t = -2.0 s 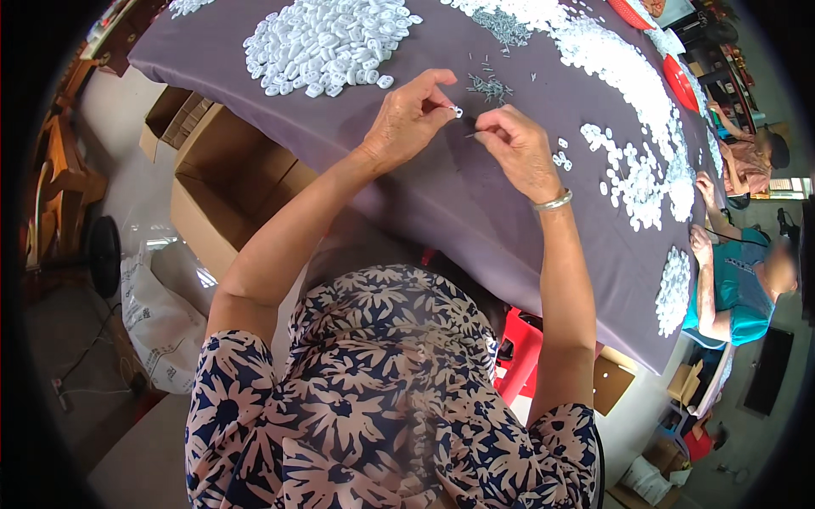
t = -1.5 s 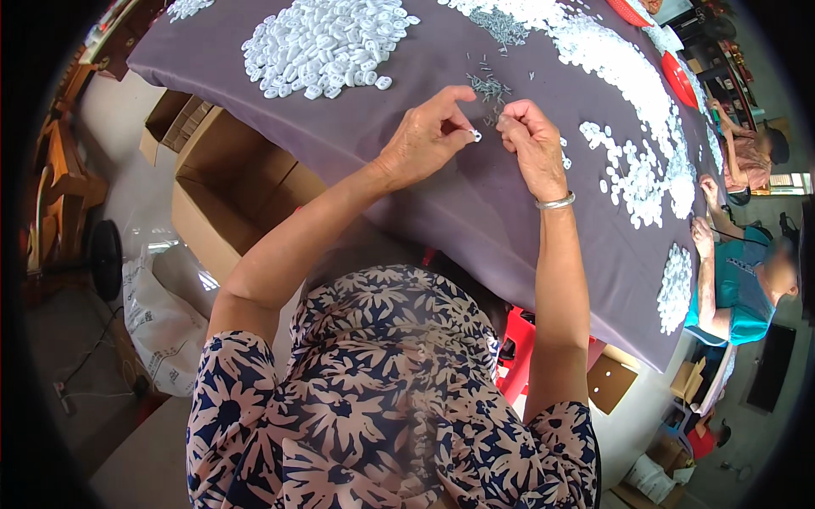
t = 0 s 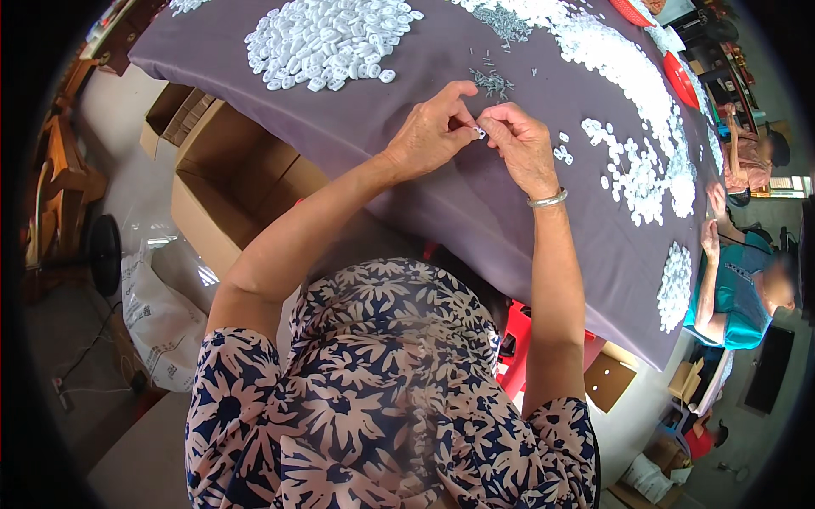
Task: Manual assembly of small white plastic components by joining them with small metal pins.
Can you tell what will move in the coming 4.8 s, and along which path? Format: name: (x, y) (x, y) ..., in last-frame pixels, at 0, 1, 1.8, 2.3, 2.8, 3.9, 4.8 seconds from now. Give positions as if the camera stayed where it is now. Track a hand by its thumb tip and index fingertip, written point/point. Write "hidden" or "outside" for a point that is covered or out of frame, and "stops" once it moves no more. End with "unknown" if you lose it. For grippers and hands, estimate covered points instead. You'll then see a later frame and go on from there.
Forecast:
white plastic cover piece: hidden hidden (596, 179) (577, 163) (496, 118) (487, 121) (482, 125)
left hand: (472, 132)/(475, 94) (464, 128)/(457, 86) (467, 129)/(460, 89) (473, 129)/(470, 89) (474, 133)/(475, 93) stops
right hand: (484, 118)/(480, 120) (487, 118)/(491, 117) (596, 180)/(602, 181) (577, 164)/(579, 161) (502, 115)/(495, 110) (494, 118)/(490, 109) (491, 121)/(487, 115)

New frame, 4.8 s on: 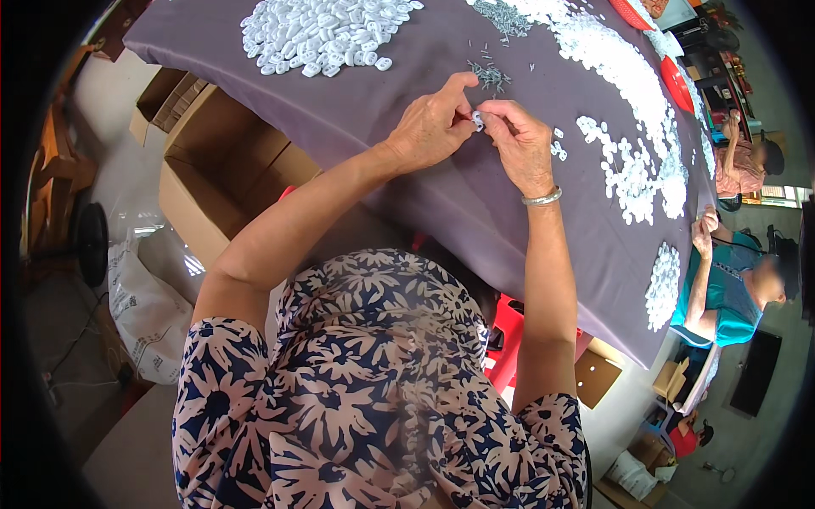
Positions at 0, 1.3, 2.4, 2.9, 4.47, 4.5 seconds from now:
small white plastic base piece: (479, 126) (483, 125) hidden hidden (362, 78) (362, 78)
left hand: (468, 124)/(473, 84) (476, 119)/(477, 84) (468, 127)/(492, 107) (470, 126)/(495, 113) (456, 106)/(461, 95) (459, 111)/(463, 101)
right hand: (487, 113)/(483, 107) (473, 130)/(480, 113) (461, 138)/(480, 141) (466, 135)/(481, 139) (559, 154)/(565, 150) (560, 155)/(566, 152)

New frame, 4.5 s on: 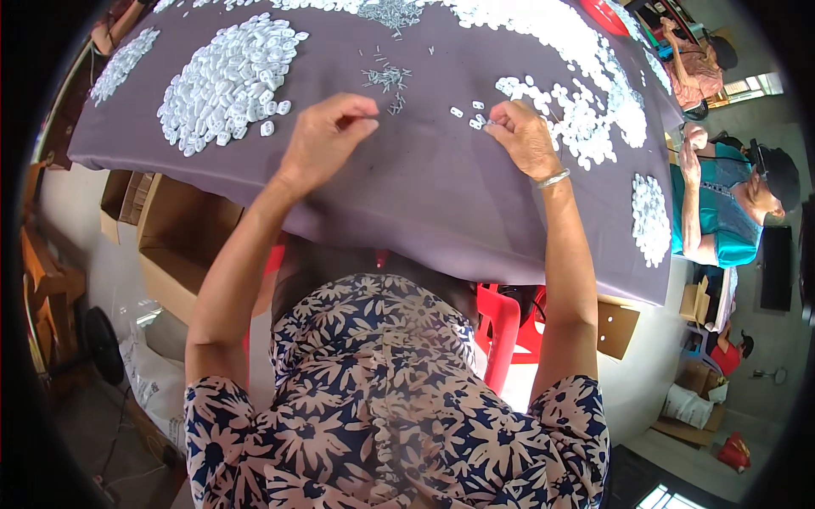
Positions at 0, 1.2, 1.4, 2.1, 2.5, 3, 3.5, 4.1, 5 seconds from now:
small white plastic base piece: (489, 123) (385, 124) (387, 123) (389, 130) (387, 127) (375, 120) (375, 119) (379, 122) (383, 124)
small metal pin: hidden hidden hidden hidden hidden hidden (408, 99) (423, 93) (381, 117)
left hand: (367, 123)/(369, 111) (383, 128)/(375, 96) (384, 126)/(375, 98) (381, 131)/(378, 101) (381, 130)/(375, 100) (370, 123)/(359, 97) (369, 123)/(360, 99) (374, 125)/(365, 98) (376, 126)/(366, 95)
right hand: (491, 126)/(497, 120) (397, 125)/(395, 119) (397, 126)/(396, 127) (399, 127)/(396, 130) (398, 126)/(397, 127) (423, 89)/(426, 88) (408, 95)/(417, 94) (422, 89)/(418, 88) (384, 109)/(379, 107)

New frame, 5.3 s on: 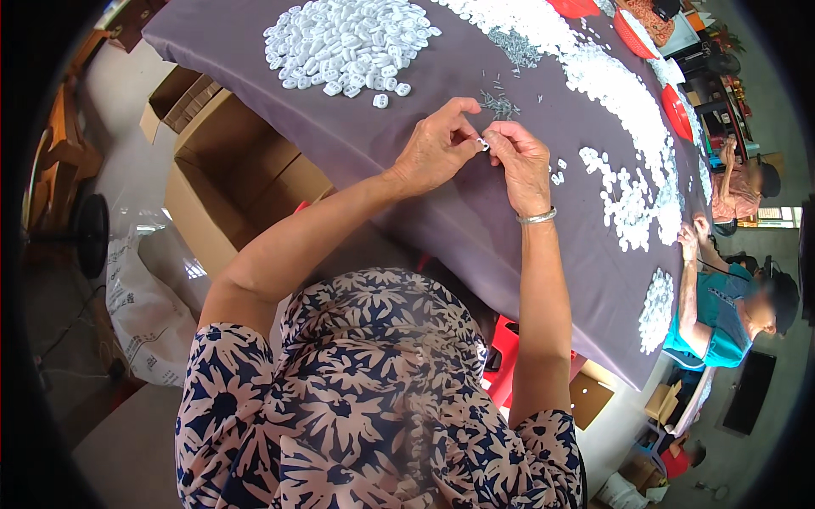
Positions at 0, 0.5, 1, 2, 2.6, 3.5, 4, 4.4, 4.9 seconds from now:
small white plastic base piece: (484, 145) (477, 141) (466, 133) (466, 139) stops
small metal pin: (484, 140) (477, 136) (474, 135) (468, 132) (467, 131) (467, 132) (468, 132) (476, 135) (477, 136)
handful of white plastic pieces: hidden hidden hidden hidden (608, 194) (585, 194) stops
left hand: (477, 145)/(477, 113) (474, 141)/(470, 115) (464, 138)/(457, 106) (462, 139)/(460, 109) (462, 138)/(460, 108) (462, 139)/(462, 110) (462, 140)/(463, 110) (468, 142)/(467, 117) (461, 140)/(464, 120)
right hand: (488, 134)/(484, 131) (481, 132)/(481, 135) (475, 128)/(478, 131) (607, 208)/(609, 206) (592, 197)/(596, 192) (617, 205)/(618, 202) (591, 222)/(594, 222) (597, 230)/(599, 231) (597, 230)/(599, 231)

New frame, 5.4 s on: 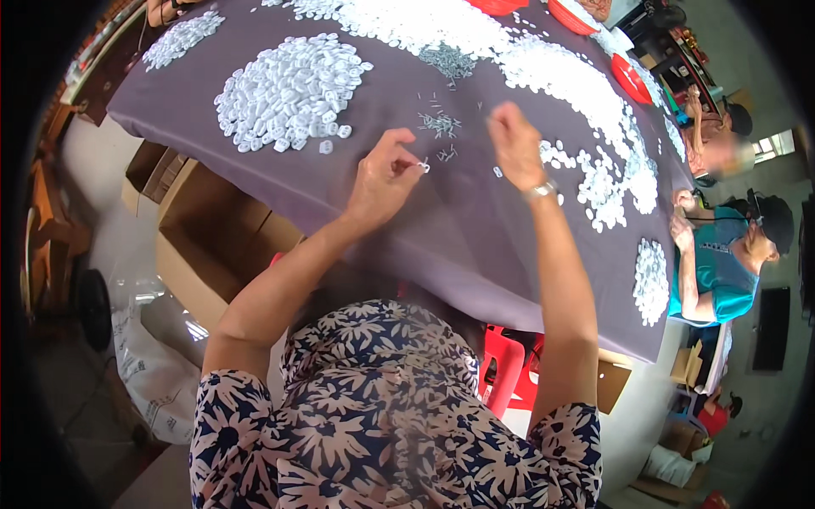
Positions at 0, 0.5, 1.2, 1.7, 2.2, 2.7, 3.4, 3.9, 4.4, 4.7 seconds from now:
white plastic cover piece: hidden hidden hidden hidden (559, 196) (560, 200) (449, 143) (435, 148) stops
bunch of grey metal pins: (444, 61) (429, 58) (458, 119) (467, 120) stops
right hand: (497, 121)/(501, 123) (419, 60)/(425, 58) (466, 140)/(465, 117) (578, 182)/(580, 178) (562, 200)/(563, 193) (559, 200)/(562, 191) (457, 139)/(464, 143) (445, 145)/(450, 149) stops

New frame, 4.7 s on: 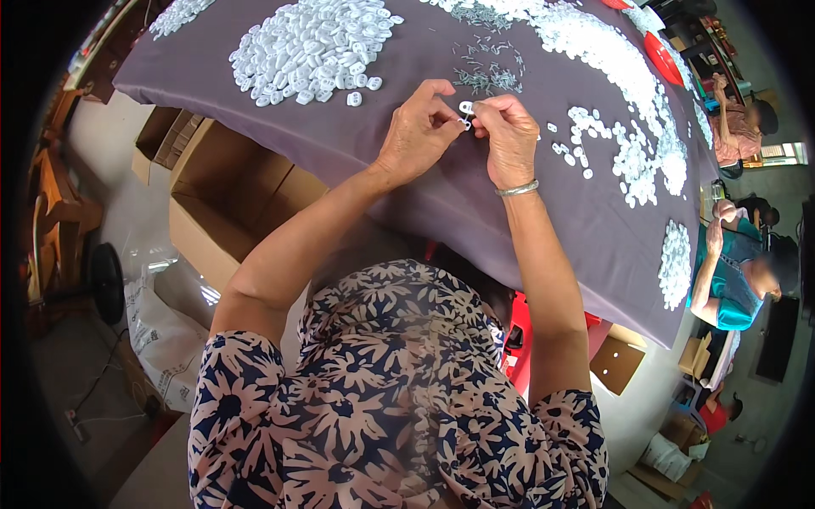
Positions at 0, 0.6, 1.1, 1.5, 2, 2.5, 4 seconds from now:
small white plastic base piece: (466, 125) (466, 125) (467, 124) (465, 126) (469, 130) (473, 136) (455, 110)
white plastic cover piece: (466, 108) (467, 107) (465, 110) (462, 117) (469, 128) (473, 136) (455, 110)
left hand: (457, 124)/(453, 105) (457, 124)/(455, 106) (459, 124)/(452, 95) (459, 123)/(452, 94) (457, 129)/(458, 100) (470, 132)/(468, 104) (446, 99)/(448, 82)
right hand: (476, 105)/(482, 107) (474, 110)/(472, 98) (474, 111)/(472, 102) (471, 118)/(467, 109) (465, 142)/(465, 120) (464, 141)/(470, 123) (472, 136)/(489, 138)

